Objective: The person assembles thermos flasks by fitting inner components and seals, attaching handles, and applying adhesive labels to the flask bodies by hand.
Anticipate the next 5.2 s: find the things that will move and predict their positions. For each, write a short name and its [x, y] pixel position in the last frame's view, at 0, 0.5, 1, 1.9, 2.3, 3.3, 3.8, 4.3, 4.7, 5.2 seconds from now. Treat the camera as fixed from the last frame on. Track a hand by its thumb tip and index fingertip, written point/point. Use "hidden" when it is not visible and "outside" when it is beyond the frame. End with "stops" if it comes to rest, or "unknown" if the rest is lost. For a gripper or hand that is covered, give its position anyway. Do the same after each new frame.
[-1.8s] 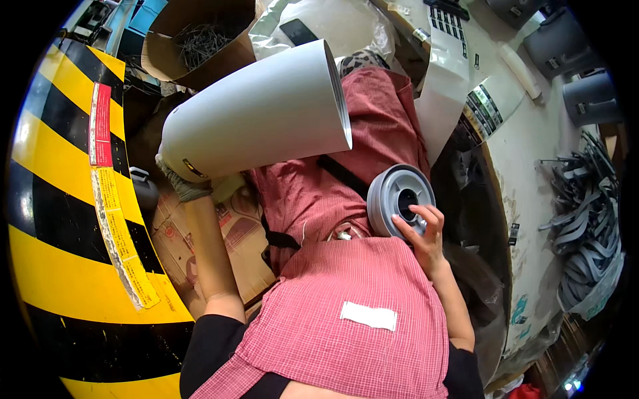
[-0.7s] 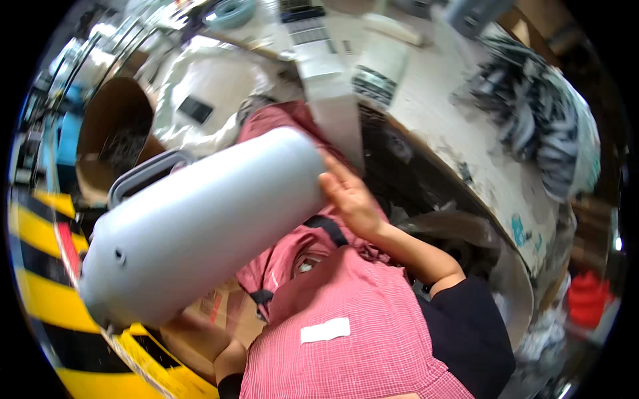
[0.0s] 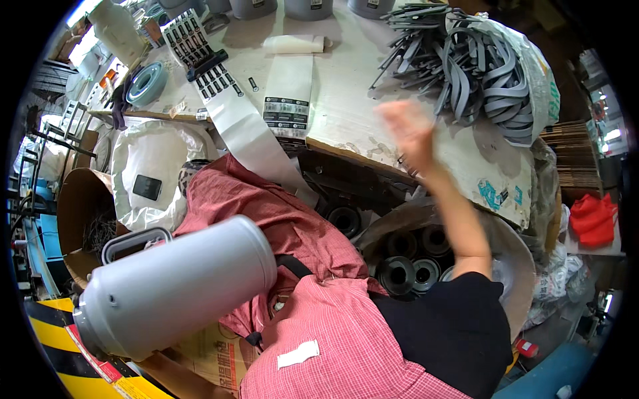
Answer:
grey thermos flask body: [175, 289] [167, 278] [199, 324] [245, 324] [235, 335] outside hidden hidden hidden hidden
round grey base cap: [260, 249] [245, 252] hidden hidden hidden hidden hidden hidden hidden hidden
curved grey carry handle: hidden [452, 73] [87, 226] [154, 263] [139, 278] outside hidden hidden hidden hidden
grey thermos flask body: hidden hidden hidden hidden hidden hidden hidden [152, 369] [139, 355] [112, 295]
thin grey plastic sprue: hidden hidden hidden hidden hidden hidden hidden hidden [106, 351] [86, 223]
left hand: [111, 340]/[100, 297] [101, 320]/[85, 279] [235, 358]/[176, 362] [193, 337]/[189, 311] [204, 364]/[182, 342] [196, 305]/[194, 300] [207, 322]/[205, 318] [160, 357]/[152, 353] [139, 347]/[139, 359] [142, 323]/[133, 325]
right hand: [386, 118]/[376, 109] [484, 62]/[482, 54] [180, 195]/[170, 130] [220, 234]/[199, 187] [225, 240]/[202, 195] outside outside [233, 184]/[224, 183] [230, 180]/[221, 179] [86, 257]/[89, 211]

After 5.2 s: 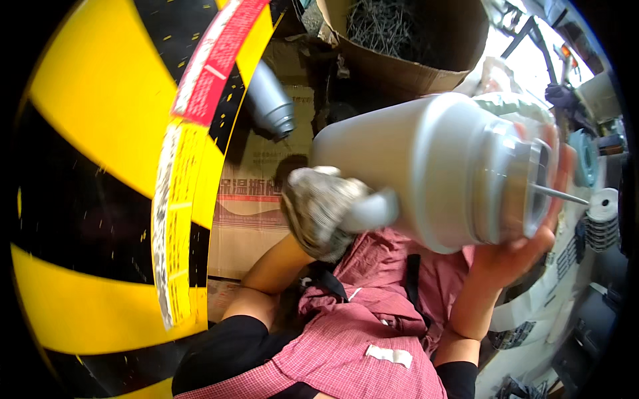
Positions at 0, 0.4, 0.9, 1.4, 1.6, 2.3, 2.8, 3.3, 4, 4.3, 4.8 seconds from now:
grey thermos flask body: [424, 172] [469, 277] [432, 302] [445, 289] [525, 17] [436, 298] [455, 295] [436, 301] [465, 283] [460, 282] [453, 318]
thin grey plastic sprue: [559, 195] [509, 293] [409, 384] [401, 373] hidden hidden hidden hidden hidden hidden hidden
translucent white seal ring: hidden hidden hidden hidden hidden hidden [537, 185] [415, 359] [476, 307] [477, 302] hidden
left hand: [357, 201]/[351, 184] [509, 293]/[518, 277] [483, 323]/[521, 302] [444, 334]/[530, 299] unknown
right hand: [545, 254]/[549, 154] [445, 387]/[480, 337] [421, 362]/[441, 356] [440, 347]/[440, 350] unknown

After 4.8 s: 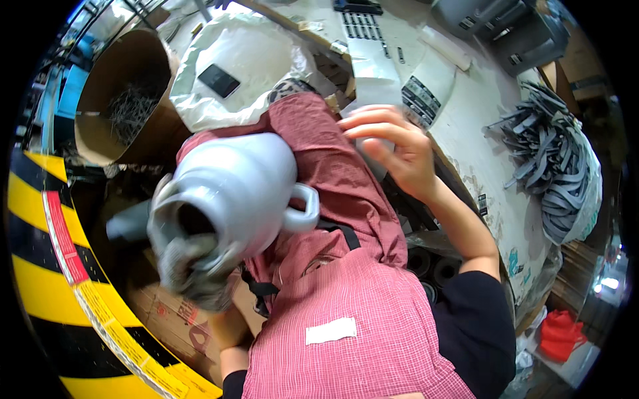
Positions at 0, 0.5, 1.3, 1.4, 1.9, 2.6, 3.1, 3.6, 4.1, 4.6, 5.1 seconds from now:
grey thermos flask body: [235, 195] [263, 176] [266, 168] [266, 168] [266, 168] [272, 175] [272, 173] [266, 168] [261, 184] [272, 172] [278, 174]
black barcode label: [423, 97] [423, 97] [426, 87] [429, 88] [437, 123] [306, 215] [308, 211] [303, 220] hidden hidden hidden
narrow black brand sticker: hidden hidden hidden hidden hidden hidden hidden hidden [387, 53] [287, 135] [246, 135]
left hand: [220, 234]/[195, 238] [197, 92]/[209, 91] [203, 201]/[205, 190] [208, 207]/[211, 197] [245, 225]/[239, 211] [299, 228]/[274, 203] [295, 228]/[305, 210] [197, 110]/[197, 91] [184, 123]/[191, 115] [206, 129]/[211, 118] [232, 132]/[232, 141]
right hand: [367, 140]/[357, 133] [427, 106]/[445, 81] [443, 97]/[445, 90] [445, 98]/[448, 91] [440, 127]/[441, 120] [309, 199]/[311, 178] [322, 174]/[330, 157] [387, 40]/[383, 28] [389, 43]/[388, 38] [304, 124]/[305, 120] [254, 126]/[259, 122]

